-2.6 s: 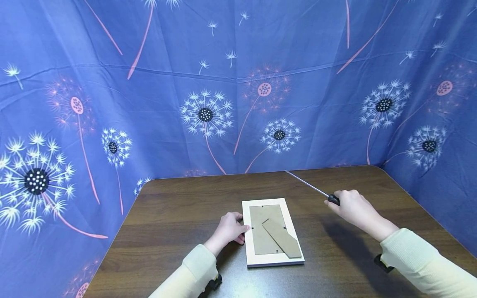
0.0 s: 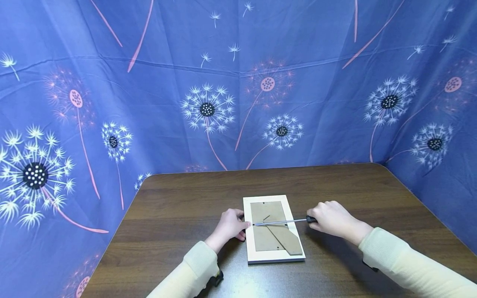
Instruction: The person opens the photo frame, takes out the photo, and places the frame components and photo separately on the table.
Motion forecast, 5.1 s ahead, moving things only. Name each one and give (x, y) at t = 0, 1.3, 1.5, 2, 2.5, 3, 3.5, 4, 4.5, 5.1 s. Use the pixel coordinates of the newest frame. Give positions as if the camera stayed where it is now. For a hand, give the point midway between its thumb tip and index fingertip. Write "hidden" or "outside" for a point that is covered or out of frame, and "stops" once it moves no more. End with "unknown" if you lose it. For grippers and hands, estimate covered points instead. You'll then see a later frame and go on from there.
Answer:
black-handled screwdriver: (296, 220) (292, 216) (290, 214) (283, 208) (275, 205) (268, 202) (259, 201) (252, 204) (249, 207) (259, 202)
right hand: (321, 224) (318, 218) (316, 214) (308, 202) (296, 195) (282, 189) (263, 187) (249, 188) (244, 188) (260, 187)

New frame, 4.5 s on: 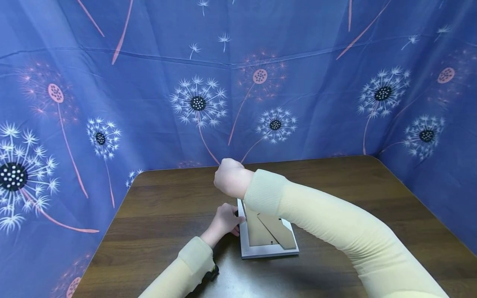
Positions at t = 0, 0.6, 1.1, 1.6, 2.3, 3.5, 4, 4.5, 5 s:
black-handled screwdriver: (242, 204) (251, 199) (267, 198) (281, 203) (285, 195) (271, 179) stops
left hand: (248, 222) (249, 220) (249, 221) (248, 218) (246, 218) (248, 257) (249, 252) stops
right hand: (236, 185) (252, 183) (285, 185) (304, 199) (306, 204) (284, 193) stops

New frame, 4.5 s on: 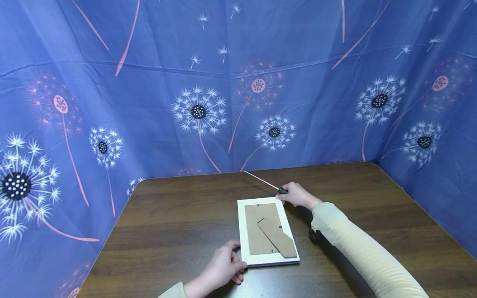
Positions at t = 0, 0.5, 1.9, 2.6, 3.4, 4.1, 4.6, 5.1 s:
black-handled screwdriver: (272, 185) (273, 187) (283, 192) (286, 194) (290, 198) (294, 202) (296, 205) (298, 209)
left hand: (249, 259) (247, 257) (239, 253) (238, 249) (235, 246) (233, 239) (232, 234) (232, 231)
right hand: (285, 201) (286, 201) (296, 207) (299, 210) (303, 214) (306, 218) (309, 223) (310, 226)

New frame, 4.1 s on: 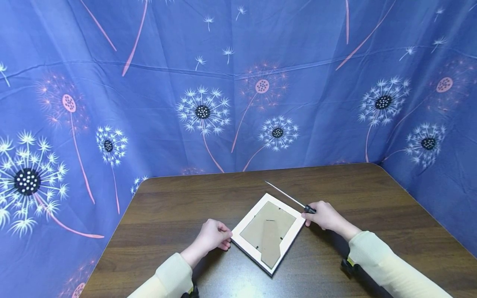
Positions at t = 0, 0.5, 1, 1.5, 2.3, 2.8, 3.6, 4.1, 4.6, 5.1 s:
black-handled screwdriver: (297, 202) (299, 205) (301, 209) (301, 214) (297, 216) (297, 220) (295, 227) (293, 225) (294, 218) (284, 223)
left hand: (236, 238) (235, 233) (235, 230) (236, 224) (235, 214) (236, 211) (237, 207) (237, 205) (234, 217) (235, 227)
right hand: (309, 218) (311, 223) (313, 226) (315, 231) (312, 235) (311, 240) (309, 248) (308, 245) (311, 235) (304, 234)

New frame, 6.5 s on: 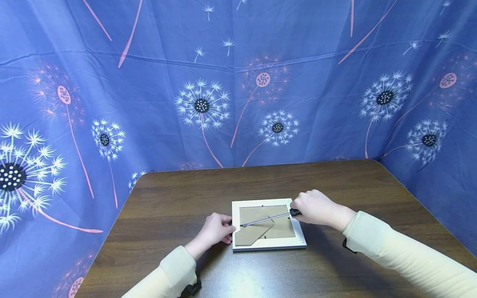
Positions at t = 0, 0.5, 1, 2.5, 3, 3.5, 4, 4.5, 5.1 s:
black-handled screwdriver: (280, 215) (279, 215) (279, 215) (262, 203) (254, 202) (245, 203) (238, 204) (246, 202) (263, 205)
right hand: (304, 216) (301, 218) (300, 217) (280, 198) (269, 194) (247, 185) (235, 187) (248, 187) (281, 195)

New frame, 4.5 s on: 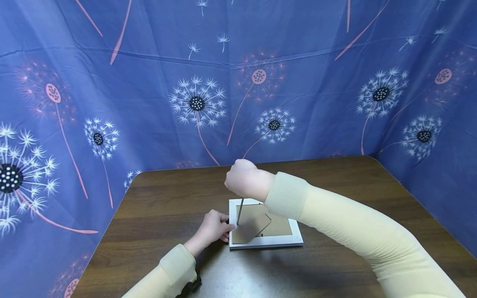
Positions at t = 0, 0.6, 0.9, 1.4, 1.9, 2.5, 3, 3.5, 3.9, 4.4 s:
black-handled screwdriver: (242, 201) (260, 204) (265, 207) (273, 212) (279, 216) (282, 195) (283, 184) (280, 186) stops
left hand: (238, 228) (237, 226) (238, 226) (237, 225) (237, 226) (234, 233) (235, 241) stops
right hand: (244, 186) (278, 193) (287, 203) (296, 213) (302, 222) (299, 207) (296, 198) (293, 200) stops

